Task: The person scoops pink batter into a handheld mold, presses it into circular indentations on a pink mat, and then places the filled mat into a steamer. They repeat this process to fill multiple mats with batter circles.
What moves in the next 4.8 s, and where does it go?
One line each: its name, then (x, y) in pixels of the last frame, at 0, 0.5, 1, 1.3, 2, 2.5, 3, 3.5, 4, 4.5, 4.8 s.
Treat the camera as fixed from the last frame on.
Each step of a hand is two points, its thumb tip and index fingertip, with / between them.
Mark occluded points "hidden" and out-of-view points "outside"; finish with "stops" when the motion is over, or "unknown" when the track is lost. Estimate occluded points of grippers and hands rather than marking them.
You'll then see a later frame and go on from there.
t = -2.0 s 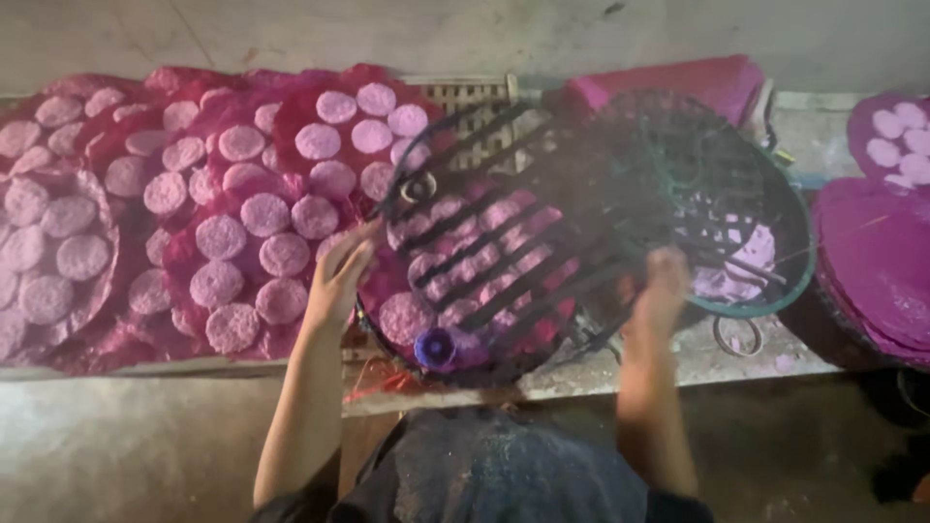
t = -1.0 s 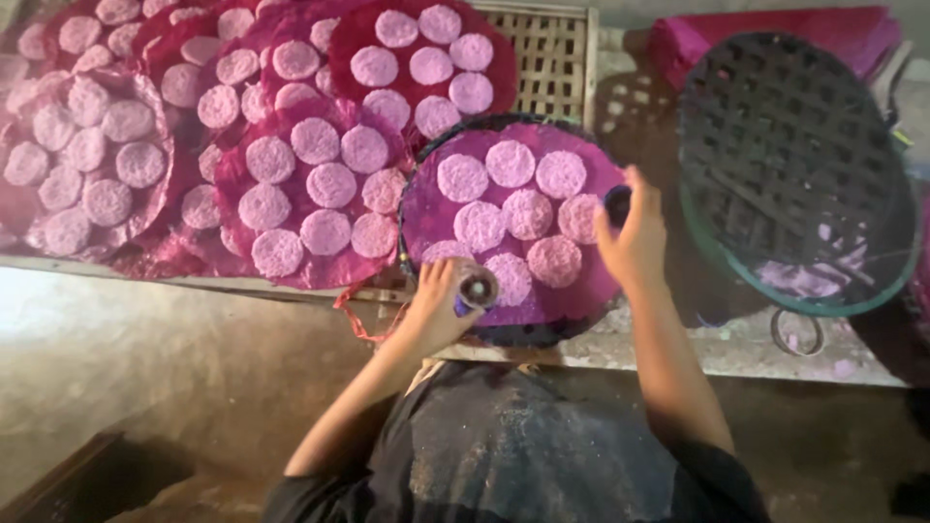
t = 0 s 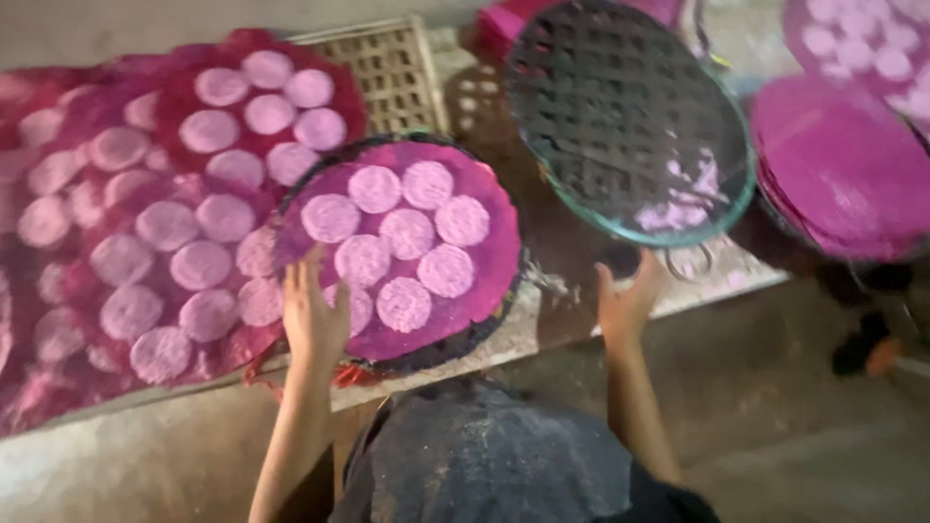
black woven tray with green rope: (436, 353) (436, 353) (436, 353) (436, 353) (436, 353) (436, 353) (412, 252) (548, 130) (614, 86) stops
pink mat with batter circles: (403, 247) (420, 235) (446, 240) (449, 248) (142, 129) outside stops
small dark blue cup: hidden hidden hidden hidden hidden hidden hidden (303, 214) (343, 266) (385, 319) hidden
small yellow cup: hidden hidden hidden hidden hidden hidden hidden hidden (486, 194) (467, 238) (402, 339)
left hand: (345, 280)/(318, 245) (296, 240)/(294, 241) (345, 241)/(328, 218) (347, 231)/(334, 216) outside (110, 335)/(99, 325) (309, 287)/(296, 272) (392, 170)/(383, 147) (362, 201)/(319, 157) (407, 336)/(390, 280) (422, 364)/(387, 308)
right hand: (596, 269)/(634, 249) (526, 211)/(532, 207) (583, 234)/(585, 230) (595, 259)/(590, 261) (111, 11)/outside (384, 215)/(375, 194) (529, 259)/(545, 252) (682, 173)/(683, 173) (515, 211)/(526, 177) (463, 257)/(461, 222) (408, 372)/(382, 308)

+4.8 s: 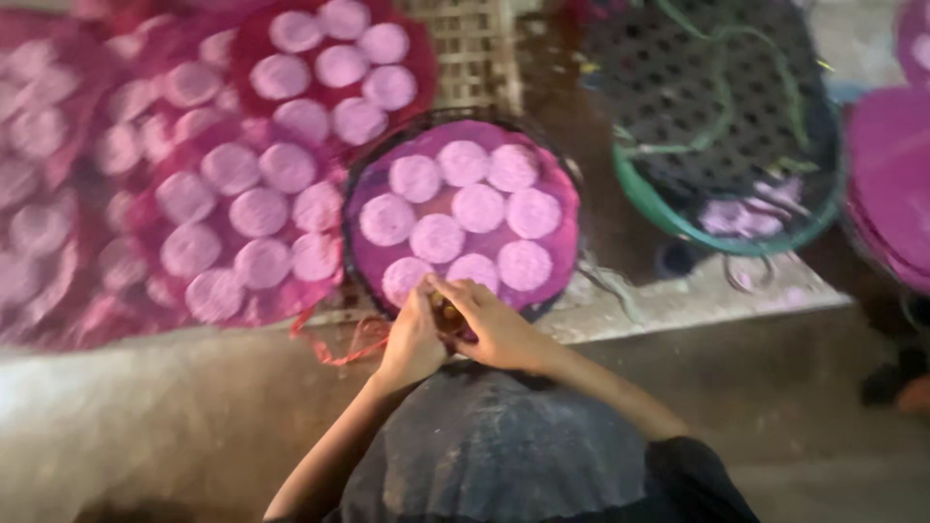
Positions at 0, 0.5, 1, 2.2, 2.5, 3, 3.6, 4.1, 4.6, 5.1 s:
black woven tray with pink spot: (462, 221) (462, 221) (462, 221) (462, 221) (462, 221) (457, 228) (695, 62) (709, 91) stops
pink mat with batter circles: (462, 221) (462, 221) (462, 221) (213, 139) (126, 200) stops
small yellow cup: (448, 309) (693, 279) (686, 261) stops
small pink cup: hidden hidden hidden hidden hidden hidden (364, 197) (361, 202) (464, 315) hidden
small pink cup: hidden hidden hidden hidden hidden hidden (468, 309) (468, 309) (469, 331) hidden
small brown cup: hidden hidden hidden hidden hidden hidden (557, 184) (555, 184) (483, 313) (574, 306)
left hand: (460, 337)/(434, 276) (509, 302)/(481, 232) (362, 227)/(344, 204) outside/(19, 176) (108, 277)/(76, 273) (349, 246)/(326, 226) (506, 94)/(502, 42) (380, 213)/(361, 175) (475, 343)/(467, 277) (526, 346)/(524, 280)
right hand: (450, 343)/(434, 276) (660, 276)/(714, 266) (590, 245)/(605, 222) (345, 36)/(351, 18) (485, 168)/(496, 140) (564, 248)/(580, 241) (824, 133)/(845, 122) (546, 203)/(556, 149) (482, 339)/(483, 289) (555, 314)/(589, 272)

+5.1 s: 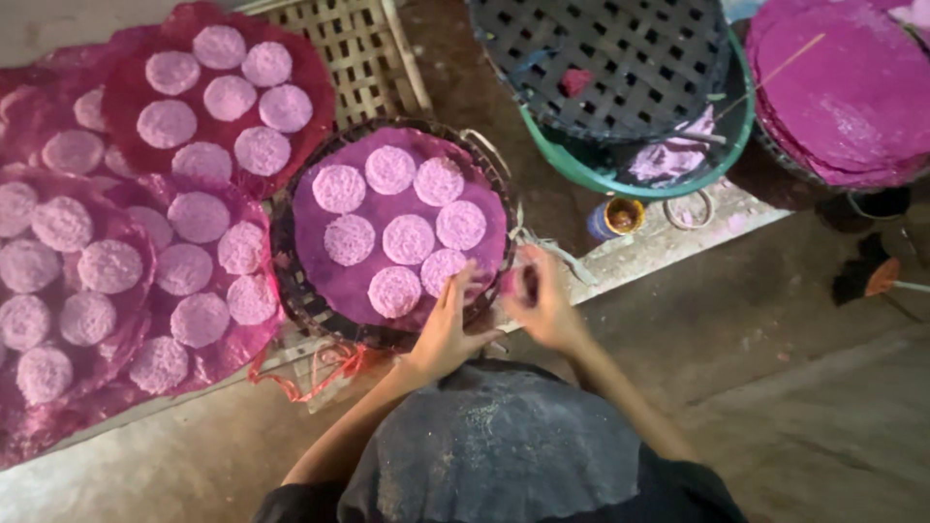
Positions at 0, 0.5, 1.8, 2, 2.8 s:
pink mat with batter circles: (401, 228) (401, 228) (414, 264) (413, 265) (285, 85)
small brown cup: (523, 285) (641, 219) hidden hidden hidden
left hand: (490, 335)/(471, 271) (446, 346)/(438, 327) (327, 260)/(319, 244) (328, 251)/(326, 224) (298, 261)/(291, 239)
right hand: (511, 296)/(532, 246) (603, 222)/(665, 197) (507, 230)/(518, 216) (499, 214)/(503, 213) (572, 309)/(576, 295)

